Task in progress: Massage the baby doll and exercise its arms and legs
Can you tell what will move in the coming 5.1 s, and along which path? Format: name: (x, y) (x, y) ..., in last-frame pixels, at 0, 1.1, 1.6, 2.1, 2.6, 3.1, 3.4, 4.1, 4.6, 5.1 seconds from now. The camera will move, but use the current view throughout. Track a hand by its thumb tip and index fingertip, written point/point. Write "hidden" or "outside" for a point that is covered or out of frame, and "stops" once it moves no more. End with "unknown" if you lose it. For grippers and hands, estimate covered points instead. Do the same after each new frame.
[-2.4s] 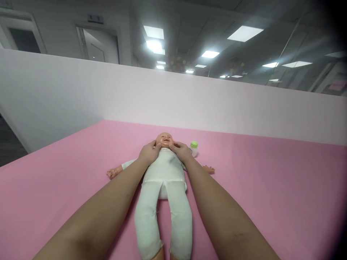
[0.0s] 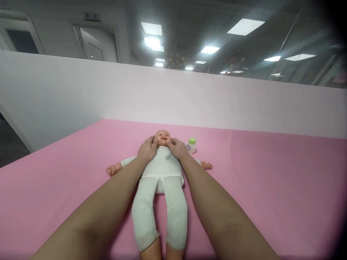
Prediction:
baby doll in white outfit: (162, 170) (161, 179) stops
left hand: (157, 138)/(155, 137) (166, 122)/(162, 122) (189, 122)/(193, 130) unknown
right hand: (167, 141)/(169, 141) (192, 144)/(190, 132) unknown

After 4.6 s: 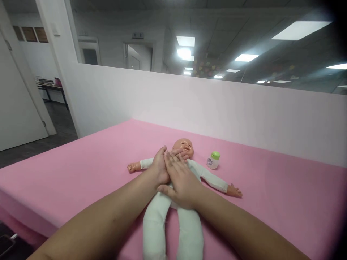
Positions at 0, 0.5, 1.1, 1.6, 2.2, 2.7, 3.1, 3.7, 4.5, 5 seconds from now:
left hand: (169, 145)/(182, 149) (163, 146)/(173, 145) (169, 147)/(179, 144) (172, 147)/(179, 144) (176, 149)/(181, 148) (172, 148)/(178, 147) (178, 149)/(185, 149) (173, 145)/(179, 146) (173, 151)/(177, 155) (178, 153)/(180, 158)
right hand: (158, 187)/(165, 155) (157, 196)/(161, 167) (162, 183)/(168, 157) (151, 209)/(161, 167) (157, 190)/(167, 160) (159, 195)/(162, 166) (157, 189)/(169, 157) (150, 212)/(162, 163) (189, 221)/(175, 199) (185, 177)/(182, 162)

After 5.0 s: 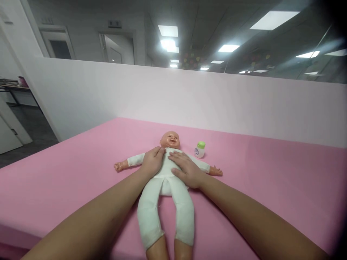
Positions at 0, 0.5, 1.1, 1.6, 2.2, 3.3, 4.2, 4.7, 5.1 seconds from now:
left hand: (163, 148)/(167, 152) (168, 163)/(173, 161) (177, 193)/(191, 187) (159, 159)/(164, 157) (159, 159)/(166, 160) (179, 205)/(197, 198) (161, 160)/(162, 157) (163, 160)/(162, 161) (166, 165)/(170, 162)

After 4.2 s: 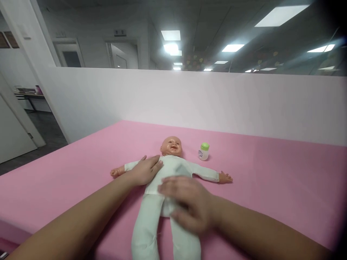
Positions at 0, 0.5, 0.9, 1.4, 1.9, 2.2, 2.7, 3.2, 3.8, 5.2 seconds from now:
baby doll in white outfit: (169, 186) (168, 186) (169, 186) (170, 186) (169, 186) (168, 186) (167, 186) (171, 182) (174, 181) (171, 182)
left hand: (163, 162)/(164, 159) (164, 163)/(164, 163) (167, 168)/(171, 164) (179, 184)/(188, 174) (169, 164)/(169, 155) (168, 163)/(169, 156) (167, 159)/(172, 159) (148, 169)/(150, 161) (143, 155)/(137, 145) (137, 148)/(134, 150)
right hand: (174, 210)/(160, 189) (171, 206)/(163, 172) (179, 173)/(178, 160) (182, 166)/(179, 159) unknown

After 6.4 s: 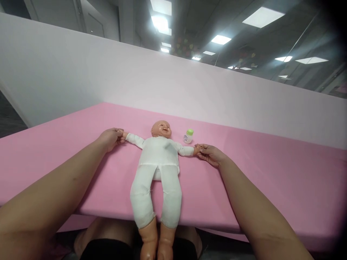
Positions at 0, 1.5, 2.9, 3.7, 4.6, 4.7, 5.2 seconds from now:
right hand: (199, 150)/(197, 146) (196, 146)/(198, 152) (197, 146)/(195, 146) (196, 146)/(200, 150) (197, 148)/(197, 146) (196, 148)/(197, 147) (197, 143)/(199, 149)

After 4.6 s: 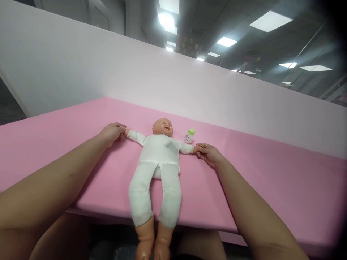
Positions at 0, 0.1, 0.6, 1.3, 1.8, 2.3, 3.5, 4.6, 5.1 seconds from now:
right hand: (198, 149)/(197, 146) (197, 148)/(198, 147) (198, 143)/(200, 149) (198, 145)/(198, 142) (198, 143)/(200, 148) (198, 145)/(198, 143) (204, 137)/(199, 140) (179, 157)/(170, 149) (192, 143)/(196, 136)

